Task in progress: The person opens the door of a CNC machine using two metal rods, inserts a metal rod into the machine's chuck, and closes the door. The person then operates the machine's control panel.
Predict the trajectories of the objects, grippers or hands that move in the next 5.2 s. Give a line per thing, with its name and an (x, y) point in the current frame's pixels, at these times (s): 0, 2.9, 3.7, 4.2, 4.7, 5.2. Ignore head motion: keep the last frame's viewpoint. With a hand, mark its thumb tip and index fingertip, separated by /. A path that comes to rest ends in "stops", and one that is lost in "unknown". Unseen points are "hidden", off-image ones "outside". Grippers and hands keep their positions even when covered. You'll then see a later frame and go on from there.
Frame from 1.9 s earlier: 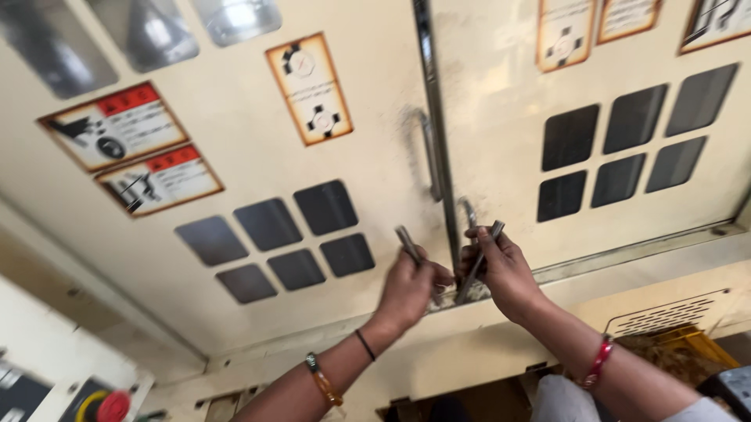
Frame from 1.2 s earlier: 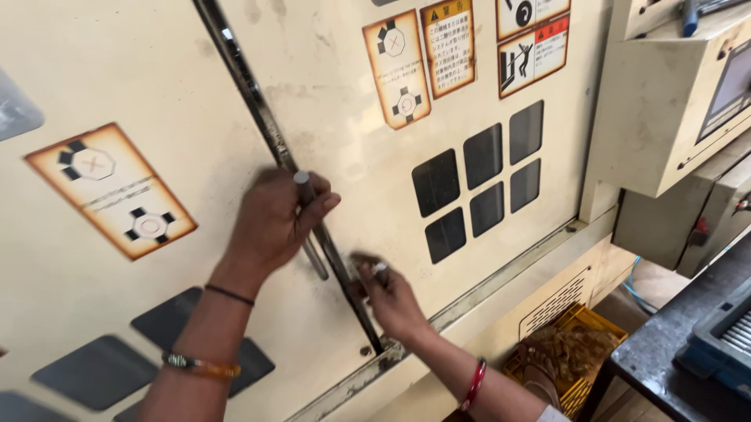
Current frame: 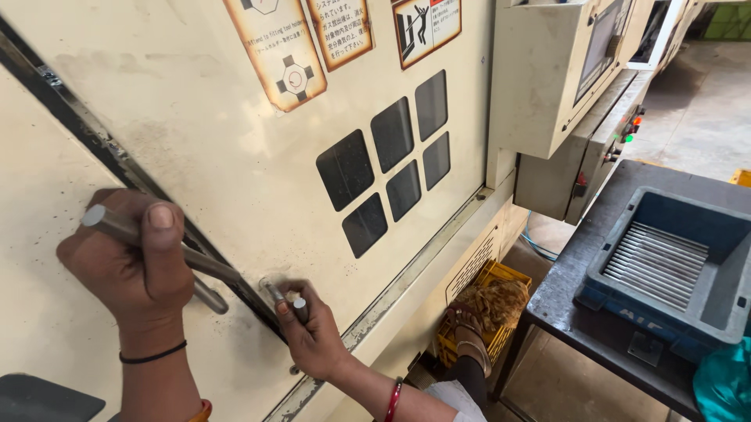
steel rod: (300, 312) (292, 319) (295, 323) (302, 326) stops
right hand: (282, 301)/(277, 298) (267, 330)/(280, 339) (266, 334)/(269, 336) (265, 330)/(284, 342) (265, 331)/(289, 346) (267, 332)/(281, 346)

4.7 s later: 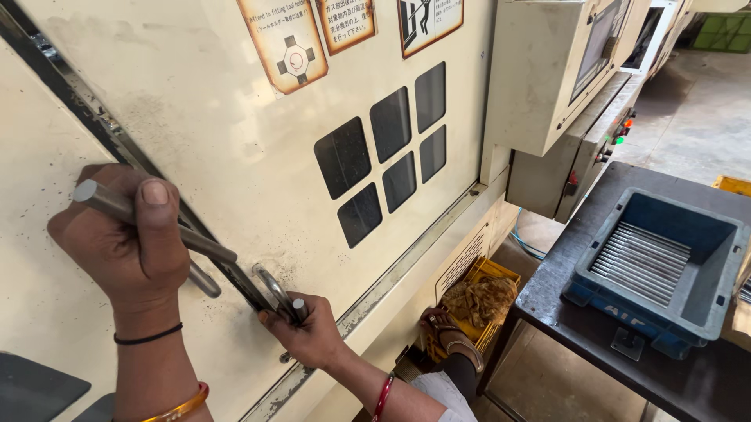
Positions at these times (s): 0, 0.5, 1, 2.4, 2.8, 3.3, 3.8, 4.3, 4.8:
left hand: (160, 173)/(171, 217) (158, 176)/(172, 218) (159, 175)/(173, 218) (155, 176)/(168, 219) (150, 178)/(167, 220) (148, 178)/(166, 219) (148, 181)/(166, 221) (152, 174)/(160, 229) (151, 178)/(158, 230)
right hand: (261, 314)/(284, 330) (263, 315)/(277, 330) (262, 317)/(273, 329) (261, 314)/(281, 329) (261, 313)/(279, 327) (261, 317)/(273, 327) (261, 316)/(276, 330) (261, 316)/(273, 330) (259, 316)/(268, 327)

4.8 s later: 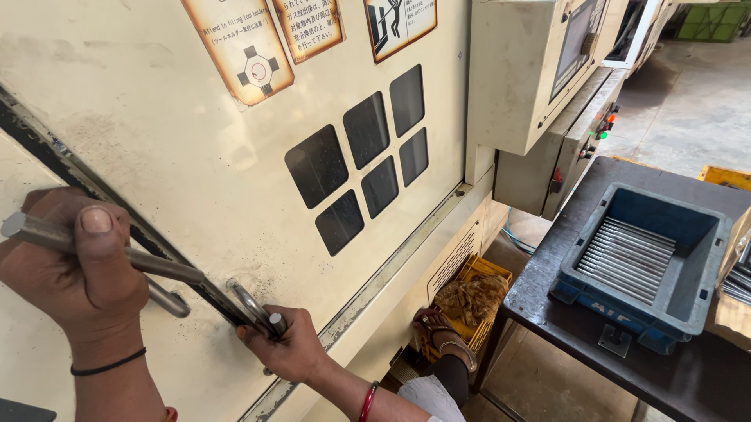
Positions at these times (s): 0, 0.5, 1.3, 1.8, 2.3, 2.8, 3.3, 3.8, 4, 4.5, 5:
steel rod: (103, 251) (103, 252) (111, 247) (130, 259) (123, 265) (121, 266) (120, 266) (120, 262) (118, 263) (118, 263) (117, 255)
left hand: (107, 199)/(122, 250) (105, 199)/(125, 251) (108, 204)/(124, 240) (103, 207)/(128, 230) (87, 215)/(123, 232) (112, 214)/(113, 243) (112, 222)/(109, 243) (91, 203)/(101, 238) (86, 200)/(100, 233) (123, 202)/(108, 236) (106, 217)/(117, 231)
right hand: (239, 331)/(249, 342) (240, 332)/(247, 340) (241, 329)/(255, 341) (237, 329)/(246, 337) (238, 333)/(241, 337) (237, 331)/(238, 332) (238, 330)/(240, 334) (238, 331)/(237, 331) (238, 333)/(237, 334) (238, 333)/(236, 334) (239, 328)/(247, 337)

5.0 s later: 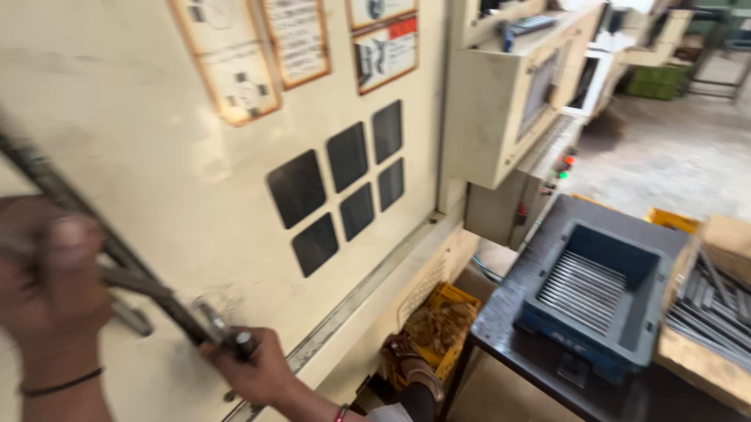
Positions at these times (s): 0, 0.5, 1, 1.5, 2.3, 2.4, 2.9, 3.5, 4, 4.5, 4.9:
steel rod: (80, 267) (64, 279) (122, 338) (124, 312) (136, 322) (135, 322) (137, 319) (141, 314) (153, 286) hidden hidden
steel rod: (244, 347) (229, 346) (237, 343) (237, 337) (235, 341) (234, 342) (236, 340) (240, 335) (259, 316) (263, 312) (267, 322)
cream sliding machine door with long handle: (147, 381) (147, 381) (147, 381) (147, 381) (147, 381) (147, 381) (147, 381) (147, 381) outside outside outside
left hand: (74, 227)/(82, 243) (59, 234)/(68, 273) (121, 303)/(138, 315) (140, 286)/(156, 299) (142, 268)/(151, 318) (140, 272)/(150, 327) (138, 269)/(150, 321) (146, 273)/(153, 309) (163, 275)/(162, 291) (153, 280)/(160, 303) (130, 303)/(143, 324)
right hand: (201, 349)/(209, 359) (198, 343)/(213, 370) (208, 330)/(217, 363) (209, 326)/(218, 354) (207, 331)/(213, 357) (205, 330)/(213, 357) (207, 330)/(213, 357) (215, 327)/(214, 345) (242, 315)/(244, 325) (242, 293)/(255, 316) (245, 298)/(263, 318)

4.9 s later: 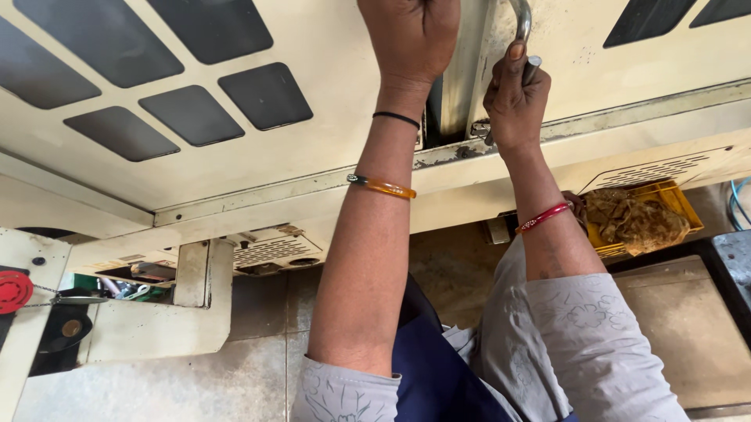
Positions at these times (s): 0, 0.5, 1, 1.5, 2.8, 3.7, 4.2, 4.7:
steel rod: (516, 96) (517, 96) (517, 97) (513, 95) (485, 99) stops
cream sliding machine door with long handle: (188, 59) (196, 57) (203, 58) (211, 59) outside outside outside outside
right hand: (520, 51)/(509, 92) (520, 57)/(509, 97) (520, 60)/(507, 96) (509, 65)/(499, 102) (474, 66)/(459, 99) (467, 68)/(454, 103) stops

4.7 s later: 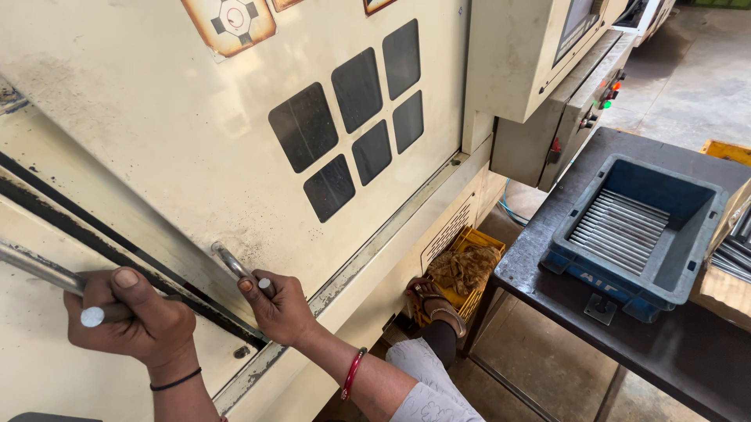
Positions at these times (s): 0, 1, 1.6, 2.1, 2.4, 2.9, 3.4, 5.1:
steel rod: (126, 313) (128, 310) (161, 296) (233, 360) (323, 356) (484, 333) (548, 279) hidden
steel rod: (266, 290) (269, 288) (290, 280) (334, 328) (361, 348) (464, 313) (545, 286) hidden
cream sliding machine door with long handle: (41, 358) (49, 353) outside outside stops
left hand: (122, 265)/(146, 304) (127, 263)/(147, 302) (165, 268)/(146, 268) (242, 339)/(238, 329) (330, 344)/(322, 340) outside outside (315, 408)/(310, 408)
right hand: (240, 280)/(251, 305) (241, 278)/(255, 305) (274, 279)/(262, 278) (317, 292)/(298, 296) (342, 336)/(328, 347) (457, 311)/(466, 321) (559, 293)/(561, 280) unknown

